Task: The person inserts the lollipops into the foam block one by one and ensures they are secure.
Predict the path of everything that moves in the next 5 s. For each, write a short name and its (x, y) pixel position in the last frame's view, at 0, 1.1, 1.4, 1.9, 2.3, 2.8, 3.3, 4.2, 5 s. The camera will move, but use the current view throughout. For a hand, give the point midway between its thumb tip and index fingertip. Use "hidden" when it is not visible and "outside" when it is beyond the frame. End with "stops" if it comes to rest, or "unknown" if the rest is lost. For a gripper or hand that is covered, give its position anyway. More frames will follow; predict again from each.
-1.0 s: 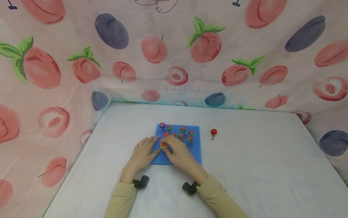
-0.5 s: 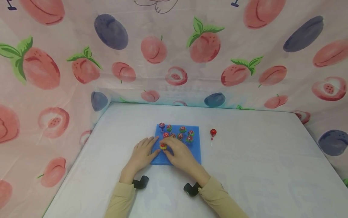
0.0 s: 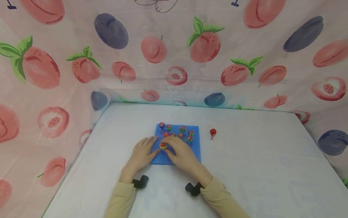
right hand: (164, 146) (185, 155) (195, 155) (209, 149) (216, 142) (219, 135) (218, 131) (212, 130) (212, 131)

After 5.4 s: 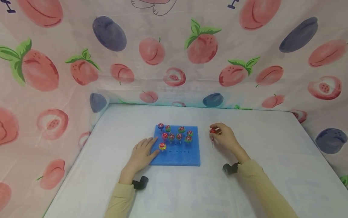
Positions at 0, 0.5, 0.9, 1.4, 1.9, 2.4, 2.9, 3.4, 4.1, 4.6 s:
red lollipop: (213, 132) (213, 133) (212, 136) (209, 139) (205, 144) (199, 146) (188, 146) (178, 146) (172, 145) (171, 145)
right hand: (212, 130) (212, 132) (211, 134) (208, 137) (203, 142) (198, 145) (186, 145) (176, 145) (170, 145) (169, 145)

